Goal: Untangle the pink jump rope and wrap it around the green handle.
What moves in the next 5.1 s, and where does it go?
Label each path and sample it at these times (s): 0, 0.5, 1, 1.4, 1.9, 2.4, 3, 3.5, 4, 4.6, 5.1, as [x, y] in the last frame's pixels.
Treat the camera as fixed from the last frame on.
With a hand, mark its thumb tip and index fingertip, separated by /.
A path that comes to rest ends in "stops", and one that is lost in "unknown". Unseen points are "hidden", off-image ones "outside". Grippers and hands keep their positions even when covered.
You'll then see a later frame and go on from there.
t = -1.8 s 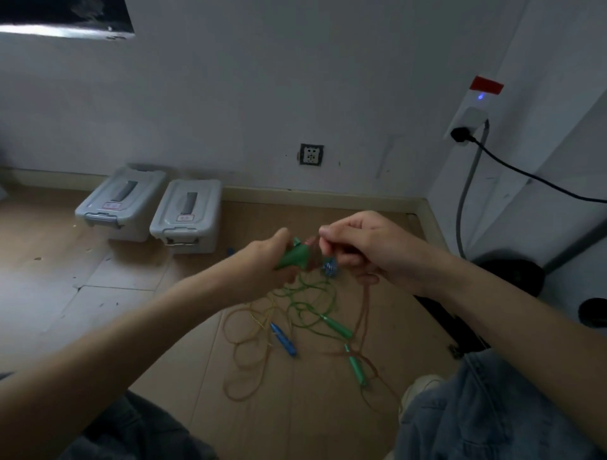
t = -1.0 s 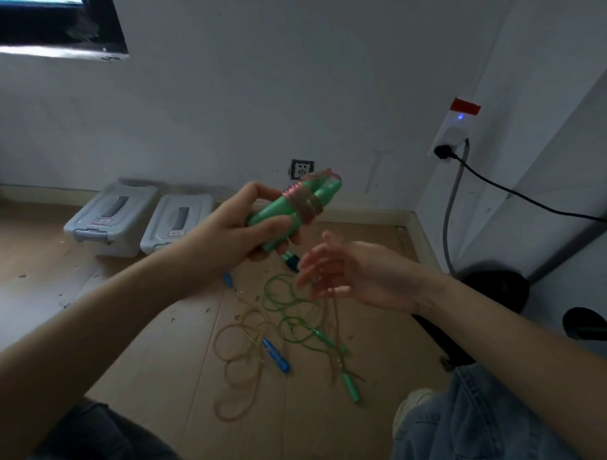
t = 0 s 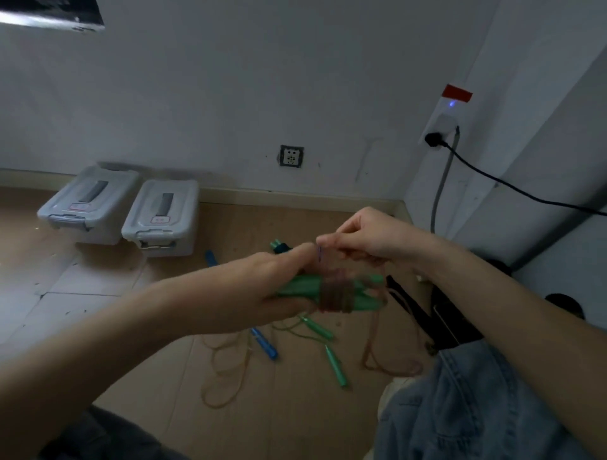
pink jump rope with green handles: [335, 292] [285, 177] [269, 244] [316, 310] [286, 172] [201, 185] [208, 191] [203, 185] [197, 165] [217, 147] [150, 145]
left hand: [319, 302]/[322, 280] [269, 201]/[274, 193] [259, 260]/[249, 242] [297, 313]/[305, 307] [265, 201]/[280, 185] [199, 203]/[194, 201] [212, 207]/[207, 203] [211, 201]/[204, 202] [206, 183]/[202, 184] [223, 168]/[222, 170] [161, 164]/[152, 160]
right hand: [311, 240]/[332, 261] [304, 231]/[287, 251] [295, 247]/[308, 269] [311, 252]/[326, 267] [303, 258]/[305, 275] [335, 212]/[326, 224] [360, 192]/[345, 208] [333, 194]/[316, 183] [302, 247]/[303, 245] [257, 247]/[255, 259] [318, 312]/[320, 315]

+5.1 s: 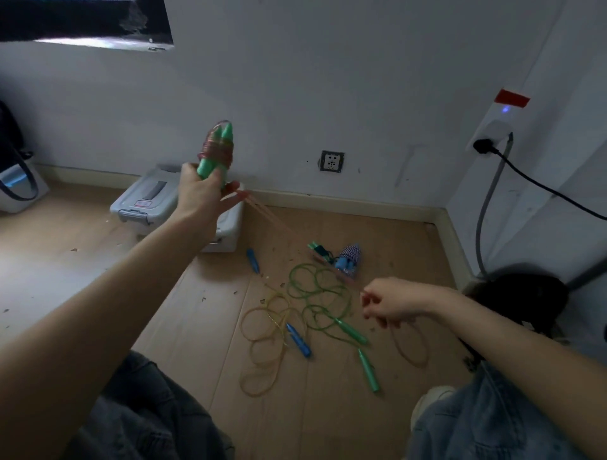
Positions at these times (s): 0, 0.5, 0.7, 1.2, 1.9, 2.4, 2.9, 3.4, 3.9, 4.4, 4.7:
pink jump rope with green handles: [217, 152] [340, 203] [306, 213] [336, 287] [367, 197] [308, 226] [367, 272] [297, 196] [352, 265] [345, 268] [340, 260]
left hand: [224, 168]/[217, 165] [325, 221]/[331, 217] [298, 222]/[295, 219] [320, 288]/[323, 288] [342, 221]/[358, 209] [291, 232]/[290, 225] [338, 273]/[348, 276] [285, 208]/[287, 201] [325, 268]/[336, 266] [336, 280]/[358, 251] [351, 280]/[347, 234]
right hand: [358, 313]/[359, 317] [319, 249]/[311, 237] [327, 245]/[328, 249] [344, 239]/[345, 249] [350, 227]/[364, 252] [337, 227]/[371, 250] [353, 246]/[356, 259] [325, 264]/[330, 286] [352, 214]/[369, 246] [338, 216]/[363, 249] [341, 216]/[367, 244]

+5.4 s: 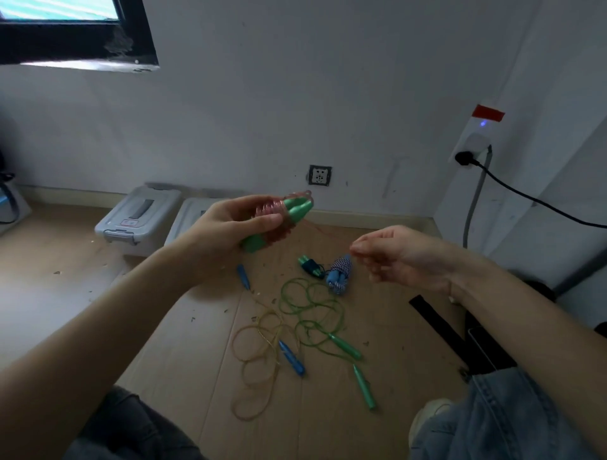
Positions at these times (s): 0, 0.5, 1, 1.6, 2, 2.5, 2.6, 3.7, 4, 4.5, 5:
pink jump rope with green handles: [275, 217] [285, 248] [292, 238] [295, 248] [299, 250] [290, 243] [289, 243] [296, 244] [296, 250] [285, 267] [297, 277]
left hand: [279, 220]/[288, 200] [296, 243]/[296, 242] [302, 246]/[306, 224] [309, 262]/[316, 230] [308, 262]/[316, 236] [305, 257]/[311, 228] [305, 256]/[309, 226] [310, 256]/[307, 227] [312, 259]/[307, 238] [301, 274]/[291, 261] [321, 291]/[311, 283]
right hand: [348, 254]/[350, 259] [351, 205]/[347, 213] [342, 234]/[334, 225] [358, 217]/[357, 210] [366, 197]/[369, 203] [342, 246]/[334, 244] [343, 245]/[334, 242] [324, 250]/[324, 234] [325, 245]/[326, 242] [332, 233]/[333, 233] [317, 274]/[319, 268]

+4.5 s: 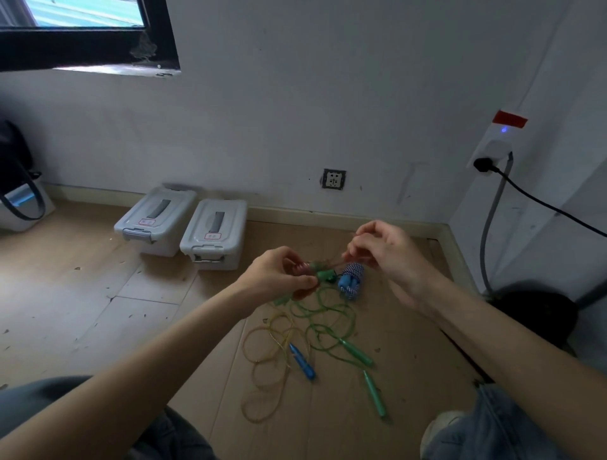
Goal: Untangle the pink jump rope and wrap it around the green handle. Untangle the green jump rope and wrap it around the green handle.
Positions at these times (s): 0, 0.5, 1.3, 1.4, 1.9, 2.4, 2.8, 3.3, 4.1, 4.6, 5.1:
pink jump rope with green handles: [307, 273] [321, 284] [303, 276] [309, 279] [348, 282] [373, 274] [375, 302] stops
green jump rope with green handles: [335, 337] [335, 337] [335, 337] [335, 337] [335, 337] [335, 337] [333, 344] [350, 283] [306, 302] [343, 308] [302, 361]
left hand: [317, 279]/[307, 265] [336, 297]/[327, 288] [321, 272]/[310, 267] [326, 268]/[318, 265] [344, 308]/[320, 293] [339, 343]/[348, 328] [337, 358]/[338, 353] [349, 278]/[351, 275] [354, 263]/[352, 283] [334, 265]/[331, 279] [337, 284]/[333, 303]
right hand: [350, 239]/[351, 239] [333, 279]/[335, 273] [332, 266]/[330, 266] [343, 262]/[341, 263] [336, 303]/[340, 299] [371, 302]/[376, 313] [364, 384]/[366, 375] [350, 285]/[350, 279] [337, 297]/[331, 282] [343, 267]/[339, 267] [340, 296]/[337, 300]

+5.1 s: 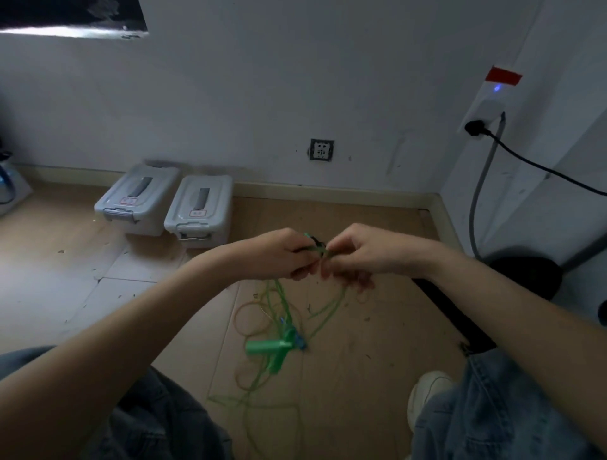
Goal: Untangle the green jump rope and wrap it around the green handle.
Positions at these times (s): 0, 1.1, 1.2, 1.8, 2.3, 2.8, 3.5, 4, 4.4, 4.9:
green jump rope with green handles: [285, 332] [306, 269] [312, 271] [303, 301] [281, 269] [320, 296] [319, 300] [310, 299] [325, 331] [277, 290]
left hand: [318, 254]/[313, 272] [228, 184]/[249, 198] [235, 179]/[265, 190] [280, 252]/[286, 221] [279, 240]/[280, 253] [314, 239]/[304, 254] [296, 230]/[298, 213] [317, 272]/[307, 296] [325, 227]/[321, 254] [327, 249]/[313, 274]
right hand: [320, 266]/[317, 270] [362, 211]/[363, 227] [363, 217]/[366, 233] [319, 239]/[319, 250] [355, 201]/[356, 213] [307, 268]/[297, 255] [326, 219]/[330, 241] [361, 204]/[354, 214] [332, 247]/[328, 253] [345, 222]/[341, 234]

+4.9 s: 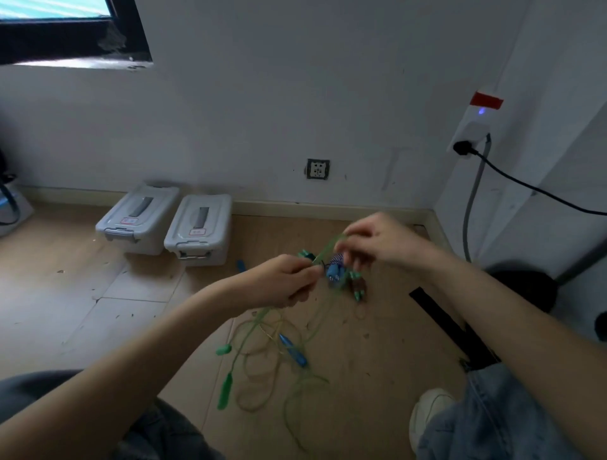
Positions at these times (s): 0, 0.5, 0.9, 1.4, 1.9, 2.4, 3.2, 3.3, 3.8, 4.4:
green jump rope with green handles: [275, 308] [294, 348] [277, 332] [283, 295] [302, 247] [314, 339] [329, 256] [322, 239] [288, 216] [294, 283]
left hand: [323, 267]/[309, 292] [321, 262]/[314, 289] [331, 275]/[321, 300] [320, 289]/[315, 296] [302, 259]/[307, 260] [308, 342]/[306, 336] [329, 280]/[329, 281] [323, 259]/[328, 253] [291, 231]/[303, 214] [291, 286]/[297, 269]
right hand: [340, 241]/[336, 252] [338, 250]/[337, 264] [322, 296]/[316, 296] [333, 290]/[319, 270] [340, 237]/[336, 252] [321, 328]/[320, 334] [336, 250]/[344, 262] [336, 236]/[339, 254] [301, 293]/[301, 262] [328, 233]/[339, 247]

